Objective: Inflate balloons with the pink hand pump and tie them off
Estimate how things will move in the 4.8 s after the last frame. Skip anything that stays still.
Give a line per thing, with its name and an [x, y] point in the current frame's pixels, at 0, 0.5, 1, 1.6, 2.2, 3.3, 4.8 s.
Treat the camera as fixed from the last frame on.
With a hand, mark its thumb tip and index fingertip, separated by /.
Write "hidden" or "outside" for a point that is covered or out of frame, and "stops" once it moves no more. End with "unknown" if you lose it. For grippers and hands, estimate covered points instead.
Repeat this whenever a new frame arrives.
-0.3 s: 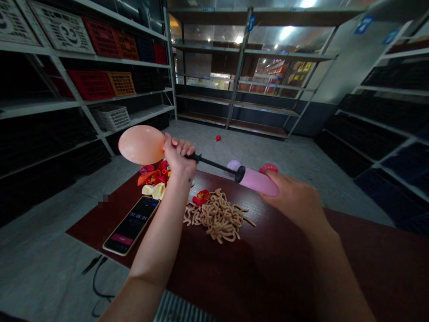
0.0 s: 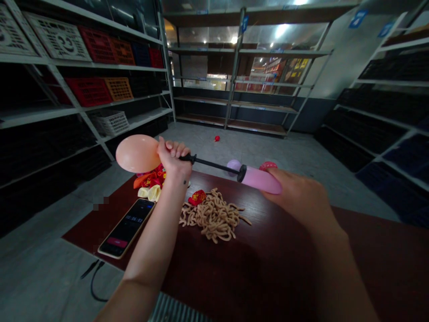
peach balloon: [138, 153] [168, 157] [167, 156] [142, 157] [165, 158] [132, 153] [131, 153]
pink hand pump: [253, 177] [247, 182] [231, 180] [246, 179] [243, 182] [248, 181] [246, 184]
left hand: [158, 129]/[169, 150] [192, 143]/[196, 158] [185, 142]/[195, 158] [168, 141]/[171, 152] [190, 139]/[198, 162] [162, 140]/[164, 152] [163, 137]/[165, 150]
right hand: [268, 187]/[263, 174] [262, 194]/[265, 181] [244, 189]/[247, 183] [257, 188]/[260, 178] [256, 194]/[261, 182] [256, 192]/[259, 180] [253, 198]/[256, 183]

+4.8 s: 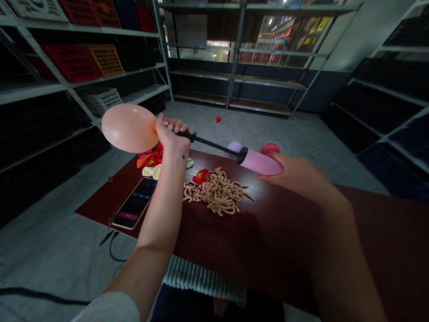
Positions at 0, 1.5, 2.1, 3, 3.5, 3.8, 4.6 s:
peach balloon: [130, 128] [120, 105] [103, 118] [142, 119] [114, 126] [129, 132] [150, 117]
pink hand pump: [253, 160] [240, 163] [255, 152] [245, 156] [265, 153] [269, 151] [239, 152]
left hand: [163, 111]/[166, 125] [163, 96]/[166, 122] [146, 102]/[156, 122] [183, 100]/[184, 128] [149, 104]/[160, 123] [159, 97]/[177, 127] [189, 99]/[194, 128]
right hand: [259, 174]/[262, 160] [244, 179]/[250, 170] [264, 163]/[267, 148] [253, 169]/[259, 159] [274, 164]/[276, 149] [278, 161]/[283, 150] [248, 167]/[251, 148]

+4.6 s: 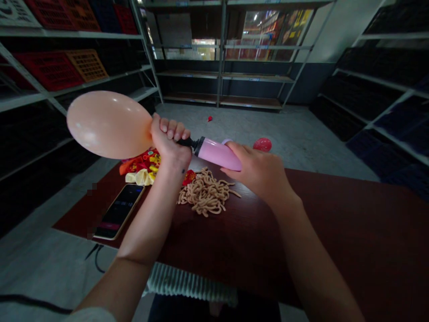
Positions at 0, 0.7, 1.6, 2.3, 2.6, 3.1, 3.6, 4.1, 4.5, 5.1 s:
peach balloon: [110, 124] [59, 137] [119, 129] [80, 138] [100, 138] [145, 140] [88, 130] [82, 142] [117, 131] [110, 113]
pink hand pump: [213, 152] [236, 147] [219, 152] [236, 148] [238, 148] [218, 156] [222, 152] [234, 151] [221, 156] [211, 158]
left hand: [154, 102]/[163, 132] [113, 111]/[123, 127] [165, 118]/[170, 136] [122, 113]/[132, 128] [139, 111]/[153, 131] [176, 122]/[178, 139] [139, 113]/[145, 130] [119, 109]/[137, 129] [163, 113]/[174, 137] [152, 106]/[157, 132]
right hand: [225, 166]/[227, 146] [251, 156]/[256, 143] [238, 162]/[243, 151] [252, 157]/[258, 145] [253, 158]/[261, 146] [233, 168]/[239, 157] [237, 164]/[241, 151] [250, 160]/[254, 147] [236, 167]/[243, 157] [220, 173]/[231, 164]

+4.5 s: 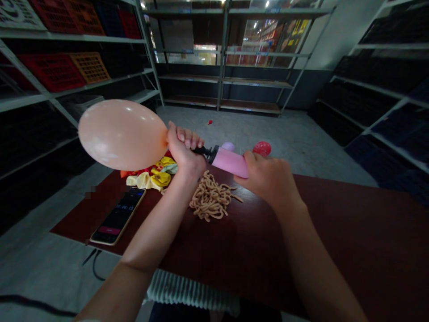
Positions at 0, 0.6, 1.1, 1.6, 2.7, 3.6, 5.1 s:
peach balloon: [123, 134] [117, 116] [100, 128] [112, 103] [93, 127] [155, 140] [146, 146]
pink hand pump: [226, 160] [216, 162] [232, 171] [232, 172] [237, 170] [230, 172] [235, 171]
left hand: [169, 117]/[180, 141] [158, 110]/[162, 136] [123, 115]/[139, 141] [145, 108]/[163, 139] [139, 109]/[155, 134] [194, 132]/[200, 151] [193, 132]/[204, 152]
right hand: [240, 171]/[248, 162] [224, 177]/[235, 169] [240, 189]/[241, 178] [236, 190]/[237, 183] [246, 179]/[248, 169] [252, 173]/[244, 174] [271, 174]/[258, 174]

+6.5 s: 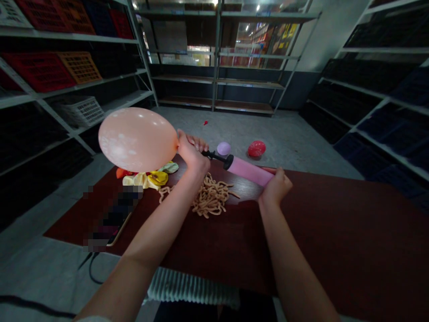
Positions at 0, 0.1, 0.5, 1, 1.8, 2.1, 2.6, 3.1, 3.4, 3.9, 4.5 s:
peach balloon: [138, 140] [147, 137] [151, 140] [131, 144] [147, 139] [154, 149] [139, 138] [128, 142] [136, 137] [150, 147] [132, 143]
pink hand pump: [241, 167] [235, 167] [233, 167] [247, 169] [235, 169] [233, 168] [246, 169] [253, 170] [241, 169] [231, 167] [250, 170]
left hand: [178, 127]/[191, 145] [186, 129]/[199, 148] [189, 134]/[196, 148] [170, 132]/[176, 142] [187, 132]/[197, 148] [194, 139]/[199, 150] [181, 134]/[185, 145] [170, 129]/[179, 142] [182, 129]/[194, 146] [191, 137]/[196, 150] [174, 133]/[177, 144]
right hand: [279, 169]/[265, 170] [274, 169]/[261, 170] [275, 167]/[259, 168] [285, 168]/[271, 168] [271, 170]/[259, 170] [269, 168]/[256, 169] [285, 169]/[272, 169] [289, 171]/[279, 171] [275, 170]/[265, 170] [270, 167]/[257, 170] [290, 169]/[278, 169]

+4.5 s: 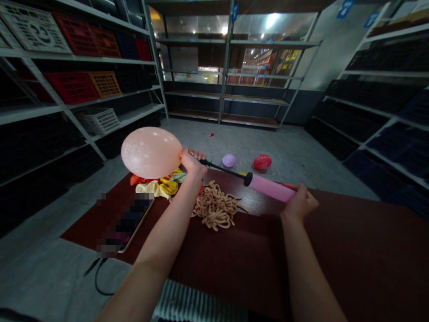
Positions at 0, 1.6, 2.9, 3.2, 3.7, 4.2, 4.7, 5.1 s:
peach balloon: [151, 153] [150, 149] [167, 150] [149, 153] [151, 154] [163, 156] [156, 151] [145, 151]
pink hand pump: [260, 184] [253, 183] [245, 182] [256, 182] [262, 184] [244, 181] [252, 182] [262, 184]
left hand: [188, 146]/[191, 156] [189, 145]/[193, 155] [205, 150]/[208, 161] [189, 145]/[192, 155] [191, 143]/[196, 155] [205, 149]/[211, 161] [198, 145]/[201, 157] [187, 143]/[191, 154]
right hand: [300, 185]/[288, 185] [291, 183]/[278, 184] [279, 183]/[270, 185] [295, 183]/[282, 185] [311, 185]/[293, 187] [282, 182]/[271, 188] [291, 183]/[278, 185] [307, 186]/[291, 187]

